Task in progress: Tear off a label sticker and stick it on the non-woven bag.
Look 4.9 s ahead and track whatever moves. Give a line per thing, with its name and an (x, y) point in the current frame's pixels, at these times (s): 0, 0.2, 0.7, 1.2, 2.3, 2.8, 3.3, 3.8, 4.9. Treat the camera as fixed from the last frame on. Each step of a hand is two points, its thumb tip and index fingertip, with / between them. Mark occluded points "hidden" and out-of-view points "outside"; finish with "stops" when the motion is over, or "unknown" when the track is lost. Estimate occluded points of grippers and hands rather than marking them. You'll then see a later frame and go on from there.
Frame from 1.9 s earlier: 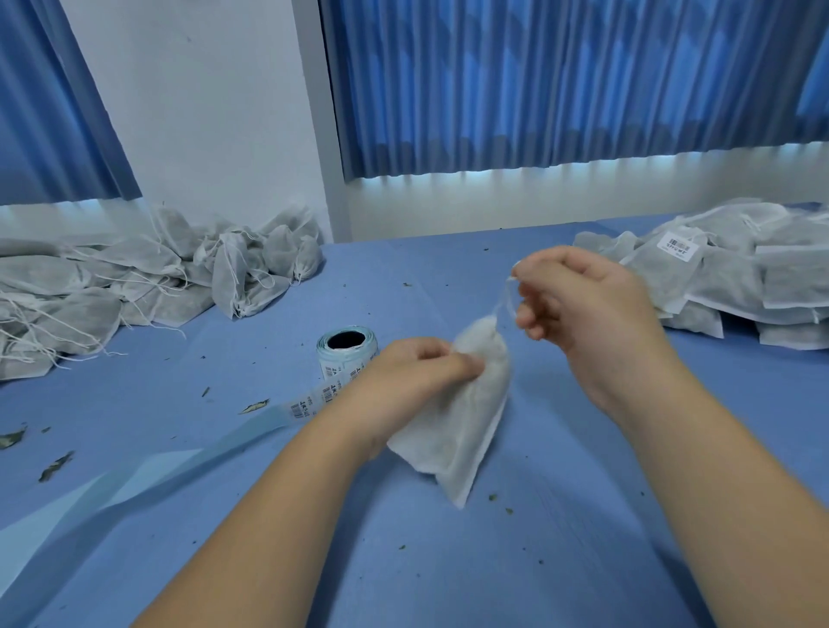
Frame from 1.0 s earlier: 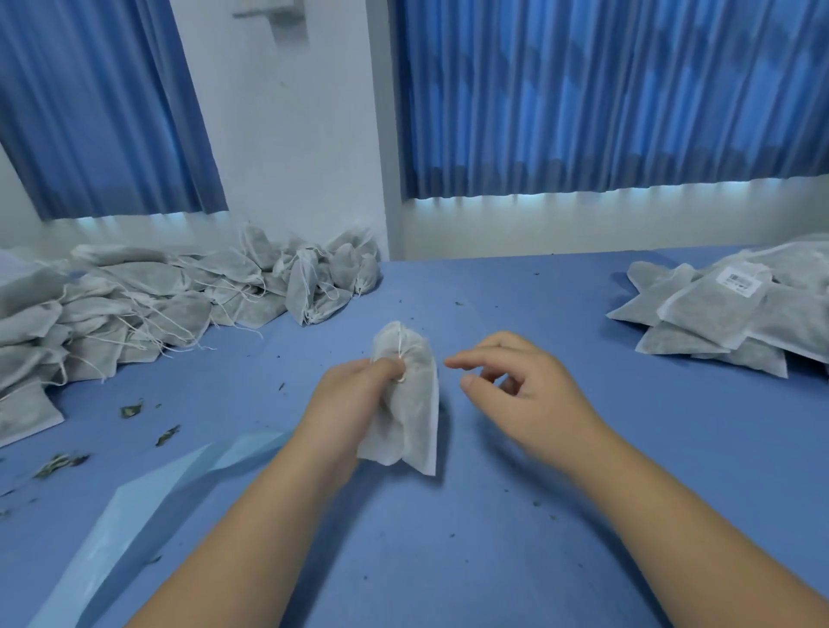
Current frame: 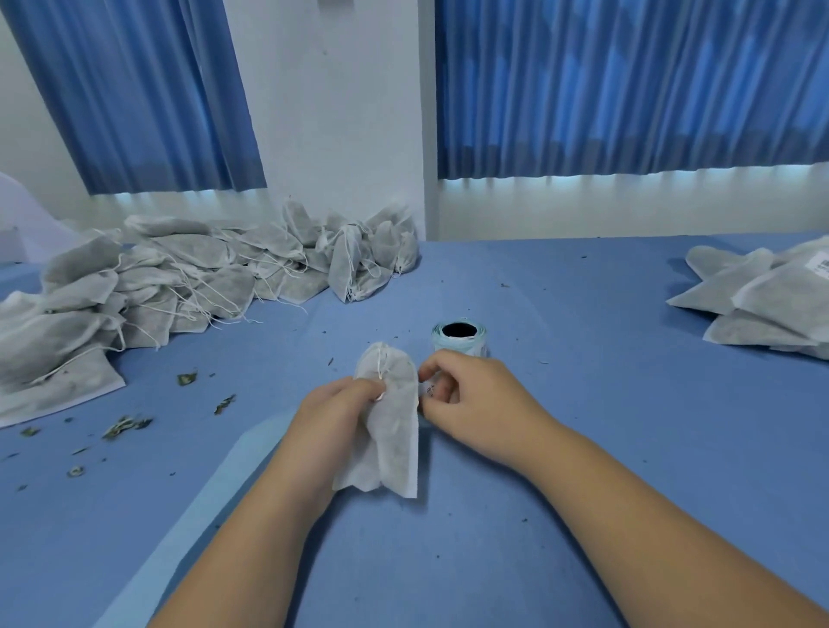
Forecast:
white non-woven drawstring bag: (386, 425) (390, 428) (386, 428) (379, 424) (393, 416) (488, 410) (515, 396) (507, 405) (603, 356)
white barcode label sticker: hidden hidden hidden (458, 395) (463, 355) (527, 296) (534, 296) (528, 351) (631, 318)
left hand: (383, 391)/(387, 411) (390, 390)/(395, 404) (383, 389)/(390, 406) (378, 388)/(378, 403) (388, 376)/(404, 382) (508, 344)/(493, 371) (518, 364)/(527, 365) (517, 372)/(539, 375) (627, 308)/(613, 310)
right hand: (418, 399)/(416, 387) (418, 397)/(424, 395) (432, 398)/(421, 378) (470, 386)/(456, 368) (478, 354)/(449, 323) (534, 312)/(493, 308) (545, 307)/(528, 302) (548, 361)/(521, 359) (613, 305)/(609, 307)

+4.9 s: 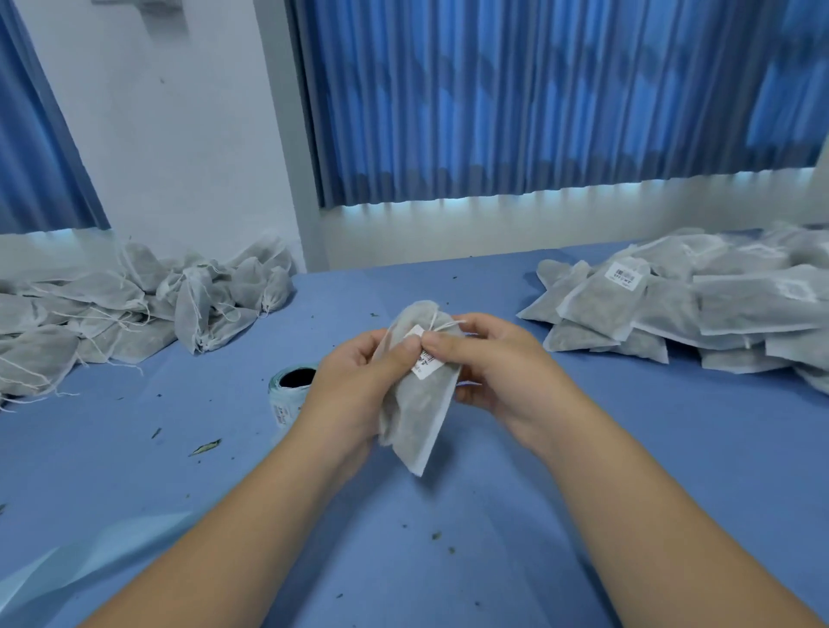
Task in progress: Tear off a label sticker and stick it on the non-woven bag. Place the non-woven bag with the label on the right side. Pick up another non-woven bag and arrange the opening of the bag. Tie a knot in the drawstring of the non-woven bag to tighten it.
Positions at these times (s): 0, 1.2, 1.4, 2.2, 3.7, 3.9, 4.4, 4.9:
white non-woven drawstring bag: (193, 309) (193, 309) (193, 309) (191, 300) (346, 314) (341, 333) (356, 360) (404, 408)
left hand: (426, 342)/(427, 342) (421, 306)/(434, 307) (350, 305)/(360, 305) (204, 353)/(220, 334) (313, 308)/(332, 312) (322, 314)/(330, 316) (357, 343)/(352, 318) (379, 419)/(425, 405)
right hand: (420, 339)/(425, 339) (494, 308)/(486, 312) (414, 332)/(407, 336) (328, 336)/(320, 352) (354, 322)/(357, 311) (347, 336)/(336, 328) (371, 321)/(376, 322) (474, 299)/(481, 300)

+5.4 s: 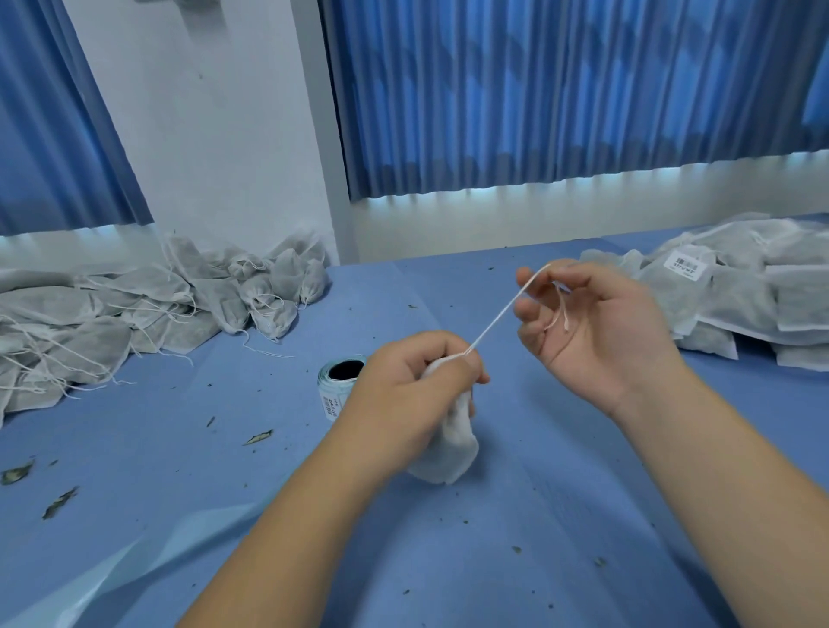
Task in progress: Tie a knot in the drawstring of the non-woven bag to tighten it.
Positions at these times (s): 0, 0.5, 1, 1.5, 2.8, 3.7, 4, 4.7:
white non-woven drawstring bag: (448, 434) (411, 446) (427, 499) (429, 486) (386, 485) (401, 491) (406, 485) (404, 496)
left hand: (474, 365)/(485, 386) (418, 306)/(443, 304) (492, 376)/(498, 411) (451, 357)/(453, 378) (458, 365)/(449, 386) (449, 345)/(446, 372) (445, 345)/(449, 371) (447, 352)/(442, 386)
right hand: (538, 279)/(544, 277) (469, 383)/(483, 386) (487, 349)/(494, 357) (460, 354)/(462, 379) (458, 371)/(466, 375) (456, 361)/(445, 367) (459, 363)/(450, 371) (454, 358)/(465, 348)

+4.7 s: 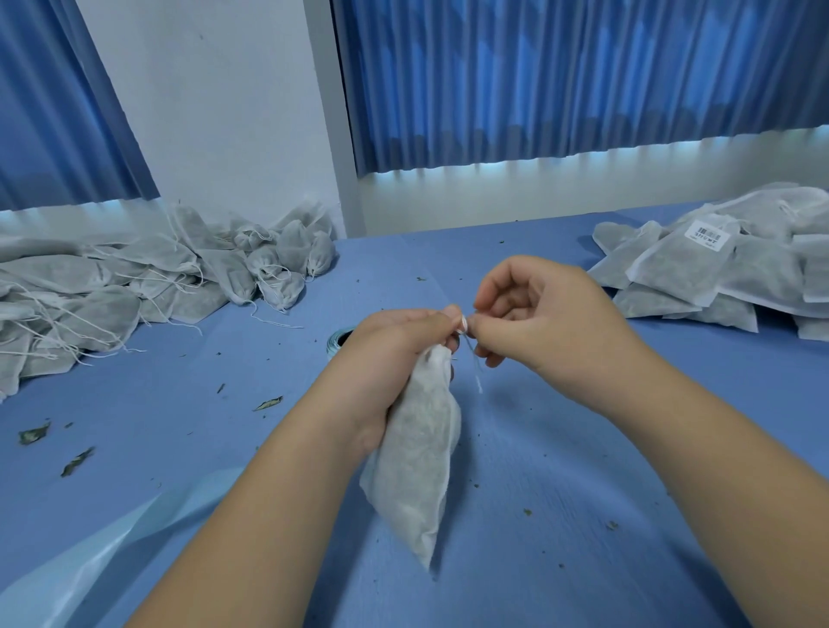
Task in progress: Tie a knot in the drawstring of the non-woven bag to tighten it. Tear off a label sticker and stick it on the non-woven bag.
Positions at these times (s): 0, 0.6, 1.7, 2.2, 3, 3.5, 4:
white non-woven drawstring bag: (417, 453) (421, 441) (407, 468) (417, 469) (496, 450) (457, 380) (404, 350)
left hand: (460, 317)/(454, 350) (452, 305)/(456, 334) (467, 336)/(470, 365) (468, 334)/(467, 365) (525, 397)/(516, 412) (455, 314)/(460, 335) (404, 321)/(402, 319)
right hand: (467, 322)/(479, 312) (465, 313)/(465, 330) (503, 303)/(508, 311) (503, 296)/(527, 309) (571, 245)/(597, 258) (460, 351)/(464, 355) (492, 308)/(472, 301)

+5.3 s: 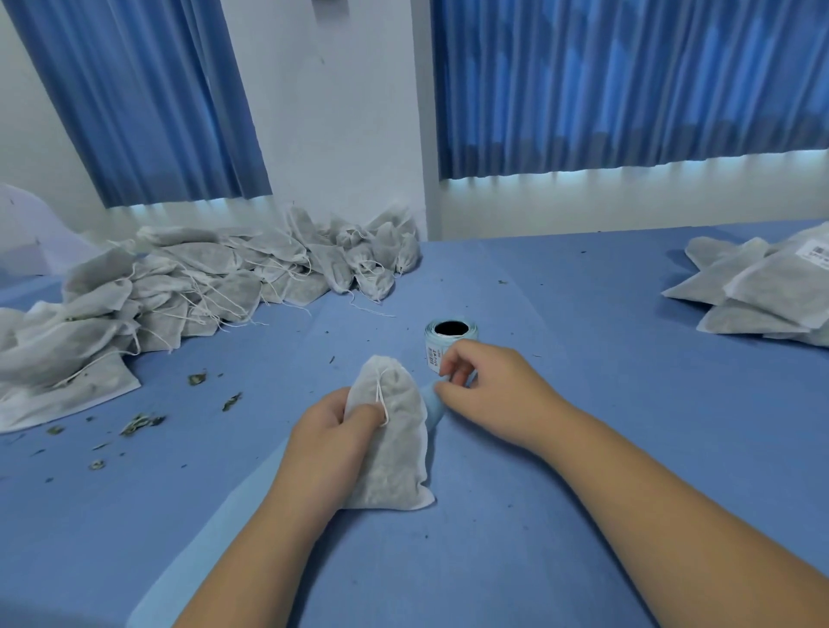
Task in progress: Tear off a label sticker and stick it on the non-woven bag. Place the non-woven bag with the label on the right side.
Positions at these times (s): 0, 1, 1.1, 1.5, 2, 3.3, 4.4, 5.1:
white non-woven drawstring bag: (391, 438) (389, 438) (392, 431) (463, 395) (478, 423) (461, 419) (514, 395) outside
white barcode label sticker: hidden (478, 372) (476, 347) (490, 313) (460, 346) (465, 365) (503, 355) outside
left hand: (380, 403)/(380, 423) (378, 410)/(384, 419) (385, 409)/(399, 407) (459, 368)/(459, 372) (483, 371)/(484, 384) (462, 353)/(479, 368) (490, 324)/(504, 355) outside
right hand: (437, 386)/(445, 381) (491, 369)/(468, 356) (492, 350)/(469, 333) (499, 326)/(483, 298) (478, 347)/(460, 316) (475, 374)/(450, 374) (503, 366)/(495, 358) outside

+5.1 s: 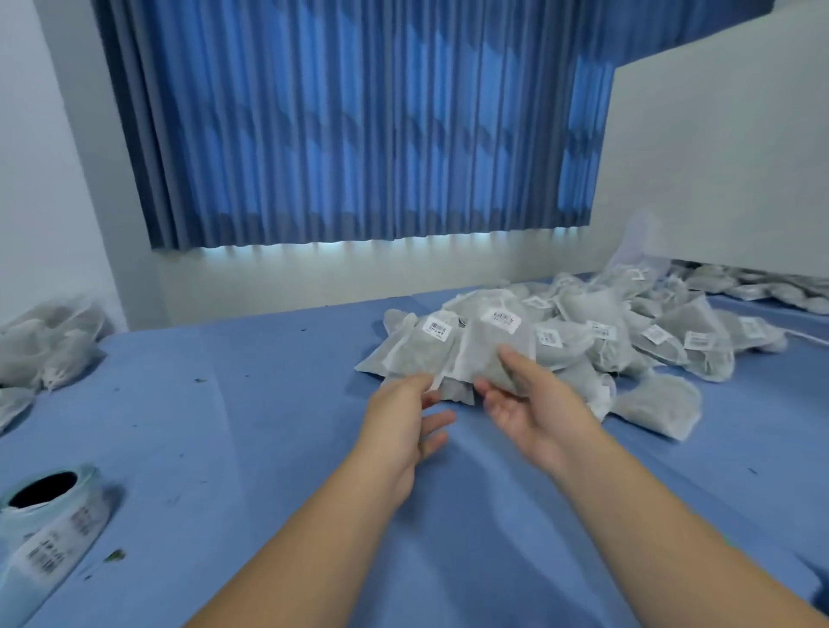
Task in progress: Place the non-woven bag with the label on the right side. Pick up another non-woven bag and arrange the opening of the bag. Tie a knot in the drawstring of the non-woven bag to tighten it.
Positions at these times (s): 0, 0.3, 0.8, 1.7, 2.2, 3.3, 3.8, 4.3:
roll of barcode labels on blue backing: (52, 515) (52, 515) (52, 515) (63, 511) (77, 497) (71, 498) (78, 491) hidden
left hand: (429, 377)/(438, 376) (410, 372)/(417, 375) (125, 469)/(150, 447) outside outside outside outside outside
right hand: (490, 351)/(483, 356) (489, 356)/(481, 355) (192, 421)/(184, 427) (47, 528)/(37, 497) (25, 482)/(51, 467) (18, 462)/(29, 479) (8, 472)/(47, 450) outside

